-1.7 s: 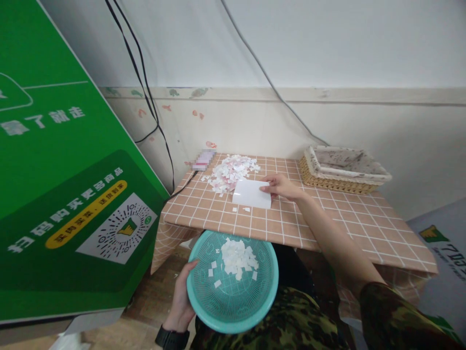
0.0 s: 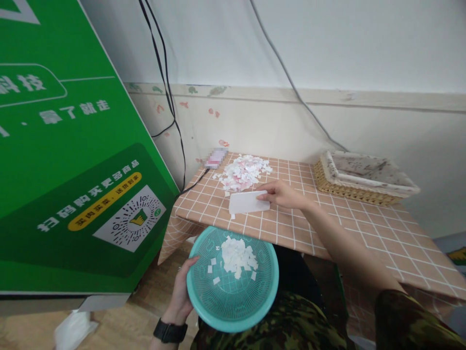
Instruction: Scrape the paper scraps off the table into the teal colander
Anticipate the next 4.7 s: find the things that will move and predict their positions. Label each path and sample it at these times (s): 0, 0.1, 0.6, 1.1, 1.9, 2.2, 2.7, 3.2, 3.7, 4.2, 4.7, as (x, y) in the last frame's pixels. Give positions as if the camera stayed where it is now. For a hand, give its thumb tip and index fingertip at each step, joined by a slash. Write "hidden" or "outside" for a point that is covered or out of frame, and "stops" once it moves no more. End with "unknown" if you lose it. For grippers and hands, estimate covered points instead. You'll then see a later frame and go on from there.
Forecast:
white plastic scraper: (249, 202) (250, 212) (263, 189) (258, 189) (257, 206) (239, 187) (252, 191) (250, 189) (247, 214) (229, 186) (228, 181)
right hand: (261, 199)/(253, 197) (263, 206)/(255, 205) (275, 188)/(270, 183) (271, 188)/(264, 182) (274, 205)/(265, 201) (253, 186)/(246, 183) (266, 186)/(257, 183) (261, 190)/(255, 185) (267, 214)/(258, 209) (242, 188)/(236, 183) (242, 181)/(236, 177)

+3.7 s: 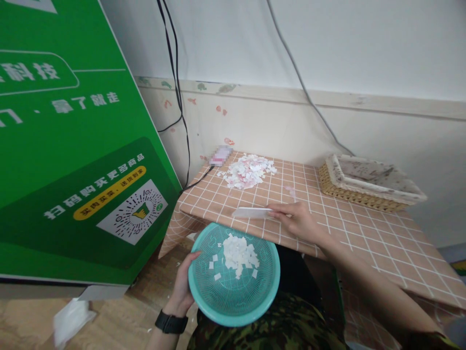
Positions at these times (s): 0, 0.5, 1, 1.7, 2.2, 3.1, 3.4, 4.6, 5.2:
teal plastic colander: (234, 273) (235, 275) (236, 272) (226, 268) (228, 269) (262, 277) (260, 278) (258, 265) (259, 265)
white plastic scraper: (253, 213) (235, 184) (234, 179) (234, 187) (237, 191) (279, 190) (264, 185) (293, 160) (297, 160)
left hand: (203, 254)/(205, 254) (204, 255)/(208, 255) (204, 253)/(208, 254) (195, 249)/(202, 249) (197, 249)/(204, 250) (235, 243)/(238, 248) (234, 244)/(238, 248) (231, 240)/(233, 241) (233, 239)/(235, 239)
right hand: (273, 214)/(264, 208) (248, 187)/(242, 181) (248, 180)/(242, 175) (248, 187)/(241, 184) (251, 201)/(243, 194) (289, 215)/(282, 199) (270, 203)/(265, 191) (303, 158)/(298, 158) (309, 158)/(303, 159)

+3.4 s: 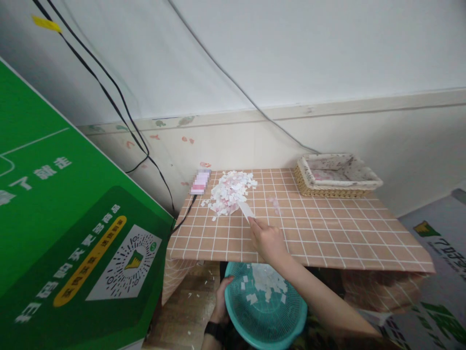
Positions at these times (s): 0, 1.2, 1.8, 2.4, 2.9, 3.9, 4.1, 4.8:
teal plastic colander: (265, 302) (260, 289) stops
white plastic scraper: (246, 211) (268, 175) (271, 175) (274, 180) (269, 185) (269, 179) (268, 179) (265, 183)
right hand: (255, 229)/(248, 217) (275, 172)/(272, 171) (281, 171)/(276, 172) (283, 175)/(280, 177) (278, 183)/(275, 184) (279, 176)/(276, 176) (278, 178)/(275, 178) (274, 181)/(271, 181)

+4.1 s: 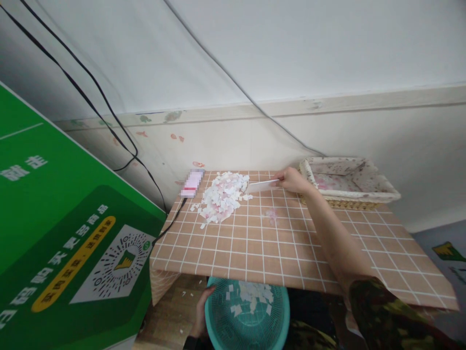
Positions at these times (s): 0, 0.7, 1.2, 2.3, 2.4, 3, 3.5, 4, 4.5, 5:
teal plastic colander: (248, 312) (247, 314) (247, 321) (237, 330) (236, 332) (234, 331) (233, 333) stops
white plastic scraper: (264, 185) (258, 192) (264, 220) (247, 218) (247, 225) (245, 222) (242, 224) (244, 227) (238, 234) (229, 257)
left hand: (215, 289)/(216, 288) (214, 289)/(216, 289) (215, 295)/(219, 295) (203, 303)/(211, 300) (201, 303)/(208, 300) (197, 300)/(203, 299) (195, 301)/(202, 300) (194, 301)/(201, 301) (195, 301)/(201, 299) (195, 307)/(201, 303)
right hand: (274, 184)/(271, 184) (268, 191)/(265, 189) (270, 230)/(269, 220) (261, 229)/(255, 225) (262, 233)/(256, 228) (261, 227)/(254, 223) (256, 227)/(250, 223) (259, 224)/(255, 222) (257, 241)/(248, 236) (255, 265)/(240, 258)

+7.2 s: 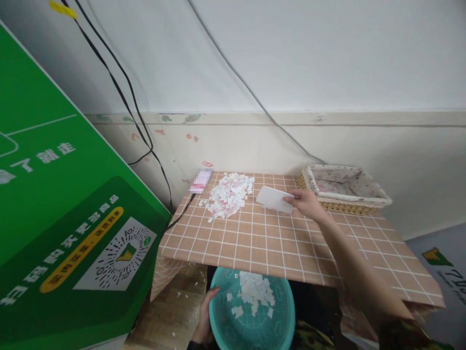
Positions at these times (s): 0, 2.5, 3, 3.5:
white plastic scraper: (275, 199) (264, 187) (259, 190) (258, 191)
right hand: (286, 197)/(282, 197) (272, 182)/(268, 184) (267, 185)/(263, 188) (267, 187)/(262, 189)

